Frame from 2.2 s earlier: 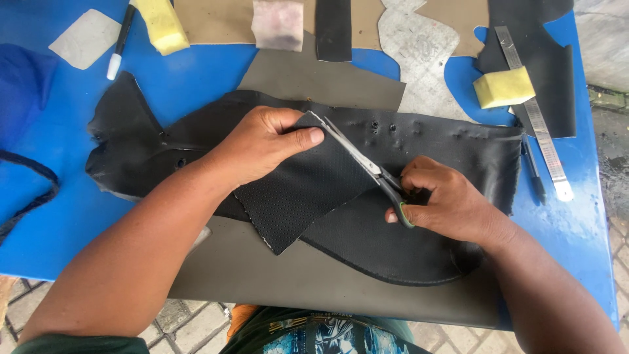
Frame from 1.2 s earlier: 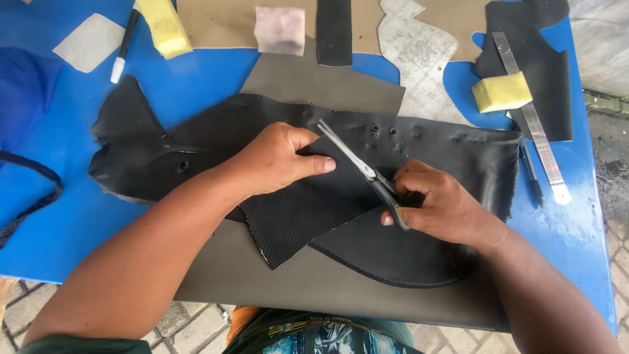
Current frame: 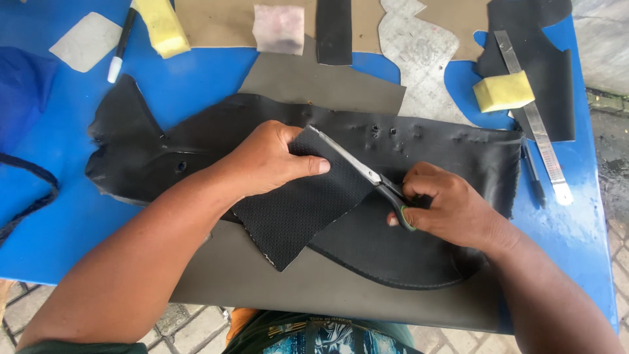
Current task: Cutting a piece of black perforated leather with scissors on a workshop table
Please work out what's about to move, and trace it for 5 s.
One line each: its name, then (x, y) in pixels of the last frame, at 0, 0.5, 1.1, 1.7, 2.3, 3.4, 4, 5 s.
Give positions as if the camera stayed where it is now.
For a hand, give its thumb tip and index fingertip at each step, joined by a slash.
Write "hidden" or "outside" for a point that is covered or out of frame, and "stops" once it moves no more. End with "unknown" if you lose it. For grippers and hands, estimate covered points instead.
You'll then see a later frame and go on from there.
black perforated leather piece: (305, 200) (306, 198) (298, 192) (306, 175) (313, 197) (340, 183) stops
scissors with black and green handles: (374, 177) (378, 174) (387, 179) (398, 166) (387, 166) (385, 164) (383, 160) (379, 161)
left hand: (324, 166)/(326, 159) (321, 161)/(323, 155) (316, 153)/(321, 151) (308, 122)/(316, 123) (299, 146)/(288, 125) (320, 143)/(329, 122) (325, 147)/(335, 128) (327, 145)/(332, 129)
right hand: (397, 216)/(409, 209) (397, 214)/(409, 208) (407, 224)/(430, 210) (412, 216)/(431, 202) (409, 201)/(415, 195) (397, 202)/(410, 192) (398, 199)/(410, 193) (388, 208)/(410, 194)

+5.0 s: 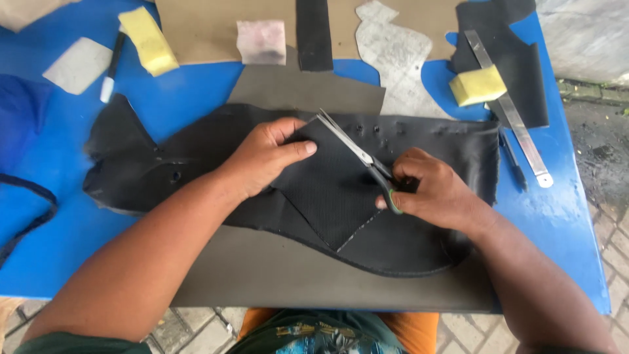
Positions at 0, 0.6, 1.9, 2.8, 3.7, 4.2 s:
left hand: (315, 147)/(319, 132) (322, 145)/(320, 138) (326, 164)/(328, 144) (312, 148)/(315, 131) (312, 148)/(319, 132) (312, 143)/(316, 138)
right hand: (378, 203)/(398, 188) (376, 205)/(397, 189) (376, 193)/(394, 184) (391, 194)/(406, 185) (387, 191)/(403, 182) (385, 199)/(406, 179)

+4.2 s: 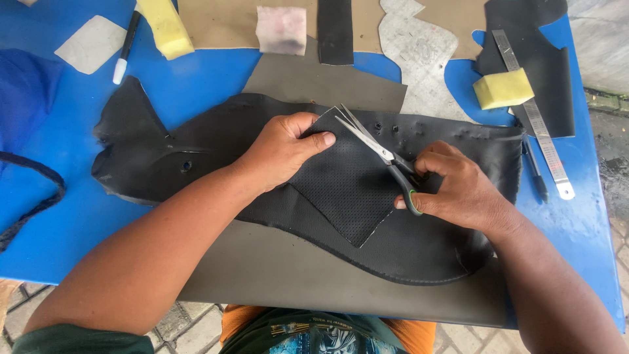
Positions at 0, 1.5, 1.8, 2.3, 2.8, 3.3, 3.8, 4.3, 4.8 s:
black perforated leather piece: (346, 179) (348, 181) (349, 186) (344, 158) (340, 168) (341, 170) (342, 174) (343, 177) (344, 181)
scissors with black and green handles: (387, 156) (386, 153) (396, 151) (411, 160) (394, 167) (389, 165) stops
left hand: (327, 140)/(331, 135) (330, 139)/(336, 137) (336, 163)/(337, 131) (331, 137)/(321, 92) (341, 148)/(333, 99) (350, 145)/(339, 118) (349, 150)/(338, 125) (350, 155)/(343, 127) (355, 159)/(347, 131)
right hand: (399, 203)/(422, 183) (392, 195)/(416, 180) (408, 193)/(422, 180) (415, 206)/(427, 186) (401, 207)/(422, 189) (390, 208)/(415, 193) (390, 208)/(414, 195) (388, 207)/(416, 198) (388, 205)/(411, 199)

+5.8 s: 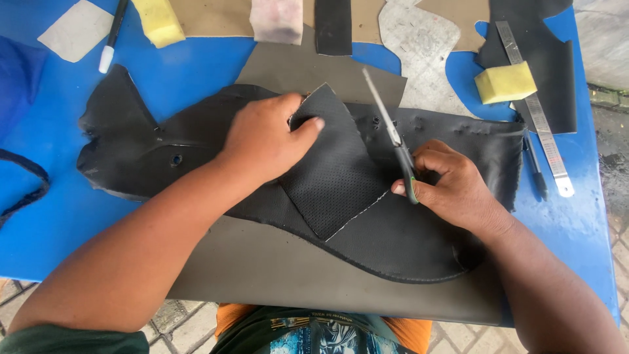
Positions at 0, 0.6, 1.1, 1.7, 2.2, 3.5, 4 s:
black perforated leather piece: (331, 167) (307, 187) (307, 158) (310, 150) (315, 161) (323, 176) (329, 183)
scissors with black and green handles: (395, 139) (403, 148) (392, 165) (396, 164) (390, 169) (378, 167) (384, 160)
left hand: (317, 118)/(299, 127) (335, 161)/(320, 148) (318, 113)/(316, 114) (314, 104)/(310, 105) (321, 122)/(320, 116) (336, 137)/(341, 137) (341, 145)/(346, 130)
right hand: (394, 184)/(416, 182) (401, 199)/(417, 188) (398, 215)/(416, 198) (404, 214)/(433, 209) (395, 215)/(417, 210) (378, 212)/(402, 205) (386, 212)/(402, 206)

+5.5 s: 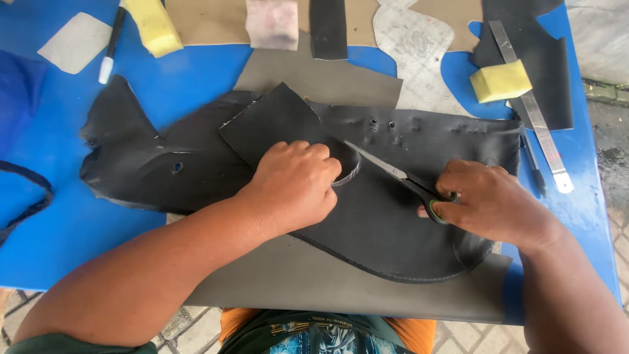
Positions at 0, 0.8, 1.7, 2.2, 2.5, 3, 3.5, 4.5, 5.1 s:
black perforated leather piece: (285, 133) (306, 169) (341, 182) (344, 185) (343, 187) (343, 187) (351, 195) (342, 194) (342, 195)
scissors with black and green handles: (400, 175) (396, 161) (388, 171) (389, 172) (388, 178) (384, 161) (382, 157) (379, 168) (374, 164)
left hand: (311, 184)/(309, 190) (298, 106)/(307, 97) (329, 151)/(339, 132) (332, 154)/(343, 135) (332, 143)/(343, 134) (350, 133)/(354, 131) (350, 148)/(352, 147) (345, 135)/(347, 141) (358, 134)/(355, 147)
right hand: (423, 209)/(453, 208) (401, 214)/(408, 191) (397, 218)/(419, 200) (396, 219)/(421, 211) (398, 229)/(421, 212) (394, 211)/(410, 193) (400, 200)/(411, 185) (394, 206)/(412, 197) (384, 209)/(407, 197)

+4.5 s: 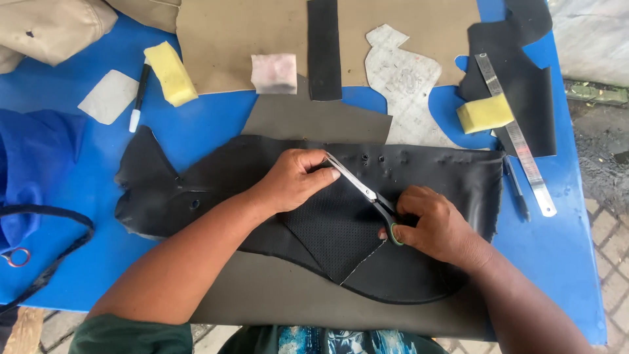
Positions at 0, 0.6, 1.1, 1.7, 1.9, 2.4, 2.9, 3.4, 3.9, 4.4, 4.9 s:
black perforated leather piece: (334, 224) (333, 228) (337, 208) (341, 200) (339, 197) (340, 198) (340, 199) (340, 202) (341, 203) (341, 201) (342, 196)
scissors with black and green handles: (371, 196) (365, 193) (377, 182) (381, 185) (379, 183) (379, 184) (379, 184) (377, 182) (378, 181) (385, 180) (381, 183)
left hand: (337, 172)/(339, 178) (346, 174)/(343, 185) (328, 182)/(331, 177) (331, 173)/(332, 166) (331, 173)/(332, 164) (330, 175)/(332, 166) (330, 176)/(332, 168) (332, 177)/(332, 172) (332, 177)/(333, 171) (331, 175)/(333, 168) (332, 172)/(335, 162)
right hand: (385, 231)/(401, 222) (374, 235)/(396, 223) (388, 221)/(405, 214) (396, 225)/(412, 210) (391, 218)/(409, 211) (390, 217)/(407, 211) (387, 219)/(405, 212) (386, 221)/(404, 210) (392, 218)/(405, 212) (392, 219)/(412, 211) (394, 216)/(411, 210)

